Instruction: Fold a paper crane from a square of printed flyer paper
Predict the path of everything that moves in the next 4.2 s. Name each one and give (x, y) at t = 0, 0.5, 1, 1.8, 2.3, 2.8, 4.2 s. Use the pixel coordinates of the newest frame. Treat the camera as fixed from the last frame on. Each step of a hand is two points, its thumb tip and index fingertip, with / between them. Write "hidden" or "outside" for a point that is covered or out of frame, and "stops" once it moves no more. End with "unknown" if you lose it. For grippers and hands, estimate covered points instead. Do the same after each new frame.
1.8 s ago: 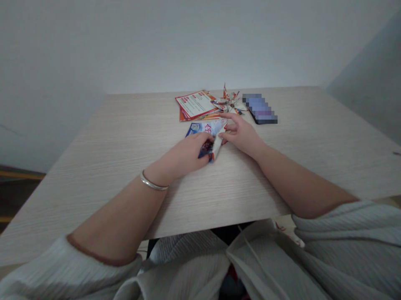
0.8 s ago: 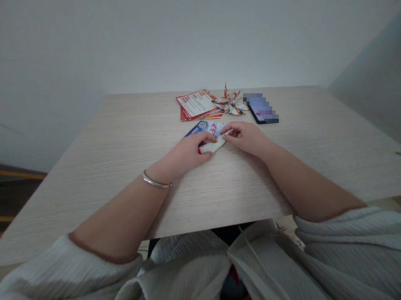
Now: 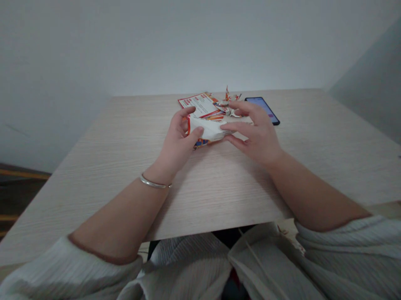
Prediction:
partly folded blue, orange and white flyer paper: (206, 131) (207, 132) (207, 135) (207, 135) (206, 134) (208, 134) (216, 120)
left hand: (205, 128)/(199, 108) (207, 129)/(199, 111) (206, 131)/(201, 115) (201, 130)/(195, 115) (199, 129)/(196, 109) (202, 138)/(207, 114) (216, 141)/(213, 113)
right hand: (225, 136)/(220, 130) (221, 137)/(218, 138) (219, 138)/(219, 141) (218, 143)/(218, 145) (219, 142)/(214, 145) (226, 143)/(214, 145) (217, 137)/(220, 136)

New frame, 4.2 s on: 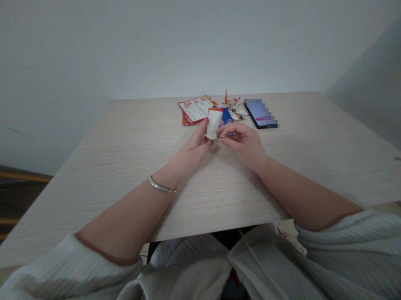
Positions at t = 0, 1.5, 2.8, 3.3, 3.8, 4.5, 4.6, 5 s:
partly folded blue, orange and white flyer paper: (216, 123) (220, 139) (224, 144) (221, 146) (217, 136) (213, 139) stops
left hand: (215, 143)/(213, 116) (222, 151)/(214, 115) (222, 142)/(224, 126) (220, 144)/(225, 128) (220, 145)/(222, 122) (212, 145)/(220, 131) (212, 144)/(220, 131) (217, 150)/(217, 137)
right hand: (216, 140)/(220, 139) (216, 133)/(226, 132) (218, 132)/(226, 130) (222, 134)/(220, 128) (227, 132)/(222, 130) (220, 140)/(218, 136) (220, 139)/(217, 136) (218, 140)/(215, 140)

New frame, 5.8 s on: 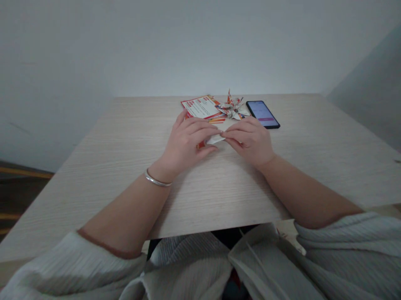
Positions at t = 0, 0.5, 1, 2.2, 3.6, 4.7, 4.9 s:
left hand: (217, 145)/(218, 137) (214, 141)/(215, 141) (218, 148)/(217, 133) (214, 145)/(215, 135) (210, 136)/(210, 120) (211, 134)/(215, 135) (204, 127)/(206, 126)

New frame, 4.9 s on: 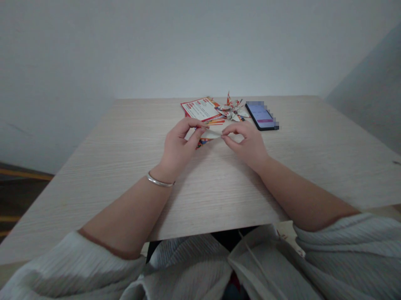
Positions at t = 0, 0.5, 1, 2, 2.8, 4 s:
partly folded blue, orange and white flyer paper: (210, 134) (215, 124) (217, 135) (219, 142) (220, 142) (217, 131)
left hand: (204, 129)/(205, 128) (209, 132)/(211, 131) (210, 137)/(208, 140) (217, 141)/(213, 143) (216, 142)/(213, 144) (205, 130)/(204, 132)

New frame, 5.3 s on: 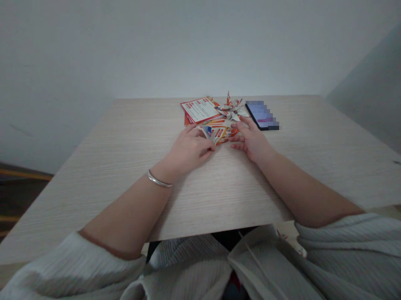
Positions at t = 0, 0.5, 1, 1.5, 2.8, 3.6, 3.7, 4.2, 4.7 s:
partly folded blue, orange and white flyer paper: (219, 134) (217, 135) (219, 143) (215, 143) (210, 140) stops
right hand: (233, 122)/(236, 118) (231, 133)/(231, 132) (236, 142)/(232, 142) (225, 143)/(227, 143) (225, 149)/(220, 150) (219, 141)/(220, 134) (219, 139)/(221, 126) (222, 139)/(215, 131) (221, 139)/(221, 139)

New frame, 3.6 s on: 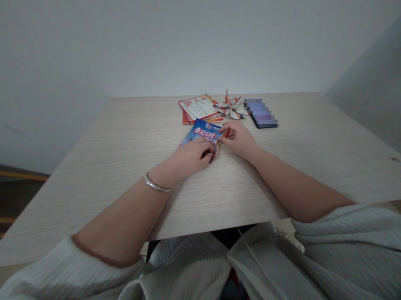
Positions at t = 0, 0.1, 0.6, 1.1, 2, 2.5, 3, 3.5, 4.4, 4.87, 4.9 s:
partly folded blue, orange and white flyer paper: (207, 137) (207, 137) (209, 139) (208, 138) (212, 137) (212, 140) (212, 133) (213, 137) (211, 126) stops
left hand: (212, 154)/(213, 160) (214, 156)/(215, 161) (216, 163)/(221, 161) (218, 163)/(216, 159) (216, 160)/(221, 151) (215, 165)/(219, 151) (215, 149)/(217, 150) (217, 155)/(217, 152) (208, 140)/(211, 136) (215, 136)/(206, 133) (215, 136)/(206, 133)
right hand: (218, 139)/(218, 132) (218, 138)/(219, 125) (221, 137)/(213, 129) (219, 138)/(220, 137) (223, 137)/(220, 122) (223, 136)/(214, 132) (220, 140)/(217, 138) (215, 148)/(216, 130) (222, 141)/(213, 136) (221, 136)/(218, 129) (221, 136)/(218, 129)

